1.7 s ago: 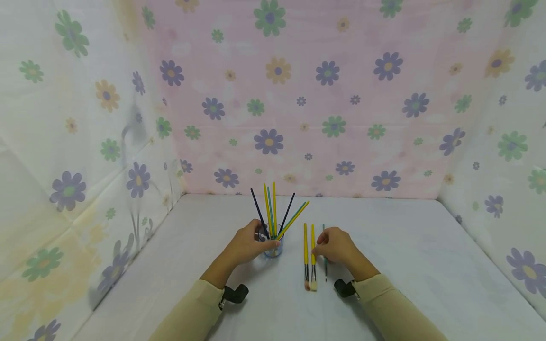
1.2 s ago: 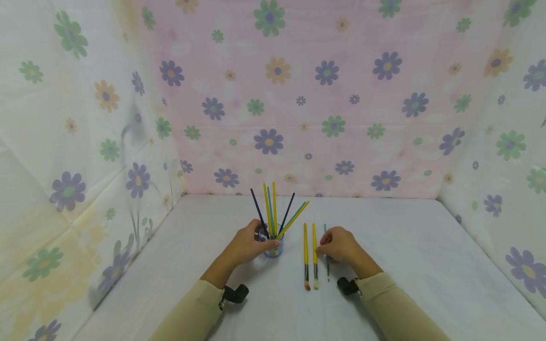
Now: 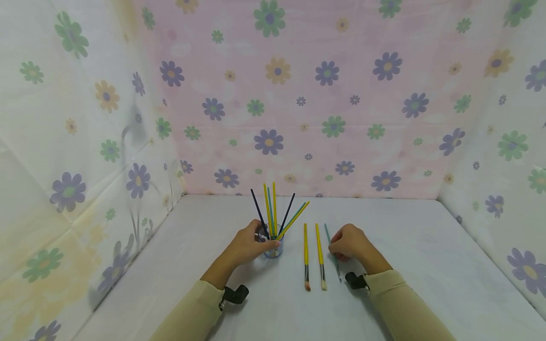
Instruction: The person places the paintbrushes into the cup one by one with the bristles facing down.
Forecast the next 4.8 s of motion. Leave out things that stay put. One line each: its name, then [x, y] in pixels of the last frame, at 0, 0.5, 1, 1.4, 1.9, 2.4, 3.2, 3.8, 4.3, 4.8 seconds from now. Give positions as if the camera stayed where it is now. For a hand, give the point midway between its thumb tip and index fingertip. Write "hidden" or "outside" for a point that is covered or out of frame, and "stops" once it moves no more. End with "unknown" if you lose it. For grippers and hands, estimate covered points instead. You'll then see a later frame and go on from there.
thin teal paintbrush: [333, 252] [330, 250] [328, 248] [327, 247] [325, 244] [325, 236] [323, 219] [315, 209] [307, 217] [299, 226]
right hand: [327, 248] [323, 246] [320, 243] [319, 242] [318, 239] [317, 231] [317, 213] [311, 209] [302, 217] [295, 227]

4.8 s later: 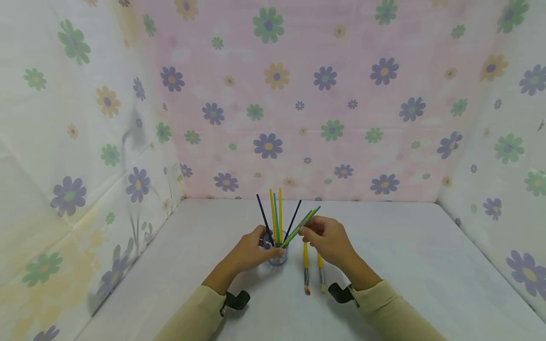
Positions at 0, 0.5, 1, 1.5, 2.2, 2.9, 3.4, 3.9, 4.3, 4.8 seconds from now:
yellow paintbrush with pale bristles: [321, 261] [321, 261] [321, 261] [321, 261] [321, 259] [320, 260] [318, 255] [319, 250] [320, 243] [317, 230]
left hand: [273, 244] [273, 244] [273, 243] [270, 241] [268, 240] [268, 239] [268, 239] [268, 239] [266, 236] [265, 232]
right hand: [294, 230] [292, 236] [298, 232] [311, 238] [315, 252] [313, 257] [312, 250] [311, 242] [313, 236] [311, 225]

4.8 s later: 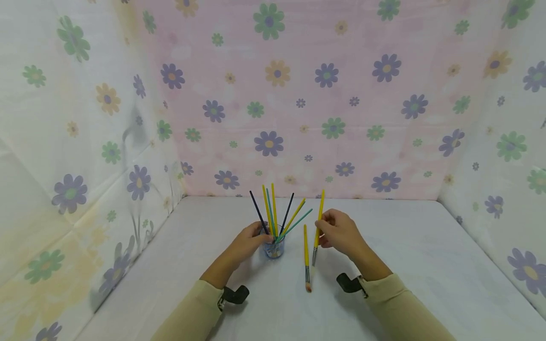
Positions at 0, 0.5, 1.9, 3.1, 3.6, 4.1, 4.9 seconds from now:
yellow paintbrush with pale bristles: [318, 228] [316, 217] [307, 216] [299, 232] [305, 218] [296, 229] [291, 221]
right hand: [311, 223] [309, 213] [300, 214] [293, 228] [300, 216] [291, 227] [302, 251]

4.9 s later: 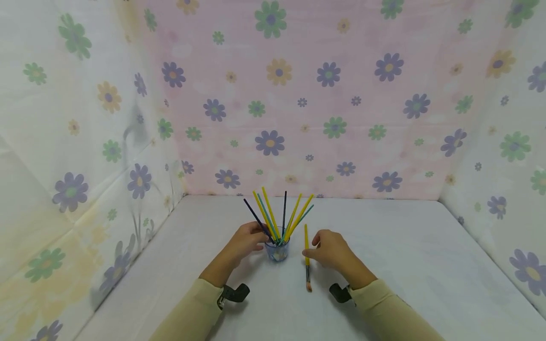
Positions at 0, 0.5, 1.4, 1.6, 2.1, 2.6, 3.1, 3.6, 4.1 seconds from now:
yellow paintbrush with brown bristles: [307, 258] [308, 258] [316, 254] [316, 246] [321, 218] [319, 206] [295, 214] [286, 223] [296, 226]
right hand: [303, 251] [306, 259] [310, 253] [310, 244] [314, 220] [307, 210] [286, 216] [277, 230] [287, 221]

